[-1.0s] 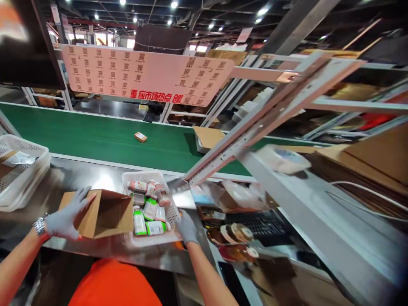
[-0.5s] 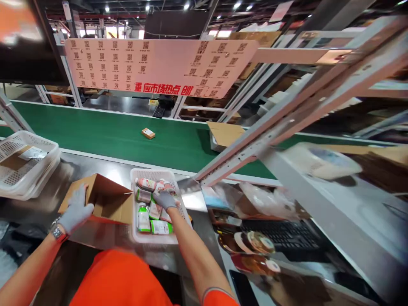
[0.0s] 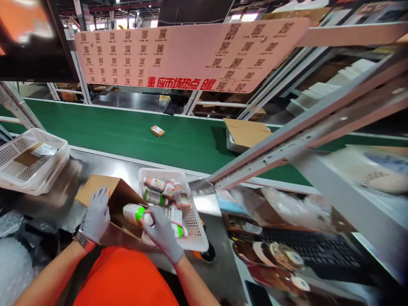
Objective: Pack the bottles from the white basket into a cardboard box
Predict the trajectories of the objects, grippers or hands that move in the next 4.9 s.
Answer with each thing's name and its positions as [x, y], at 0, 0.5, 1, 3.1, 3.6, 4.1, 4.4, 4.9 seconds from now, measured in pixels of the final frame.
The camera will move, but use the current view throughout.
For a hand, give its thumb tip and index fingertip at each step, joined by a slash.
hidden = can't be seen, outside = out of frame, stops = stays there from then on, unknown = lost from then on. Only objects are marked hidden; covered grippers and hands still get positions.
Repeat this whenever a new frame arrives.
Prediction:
open cardboard box: [115, 207] [114, 205] [110, 202] stops
green and white bottle: [136, 214] [111, 213] stops
green and white bottle: [152, 220] [152, 220] [164, 208] hidden [104, 206] stops
pink and white bottle: [181, 198] [181, 198] [181, 198] [181, 198] [178, 205] [176, 211] [130, 201] [110, 194]
pink and white bottle: [175, 215] [175, 215] [175, 215] [175, 215] [175, 215] [175, 215] [165, 218] [156, 220]
left hand: [104, 205]/[110, 189] [103, 207]/[111, 189] [92, 195]/[99, 181] [103, 199]/[110, 186] [97, 195]/[103, 182] [90, 191]/[97, 180] stops
right hand: [144, 218]/[145, 215] [154, 207]/[154, 207] [167, 209]/[173, 212] unknown

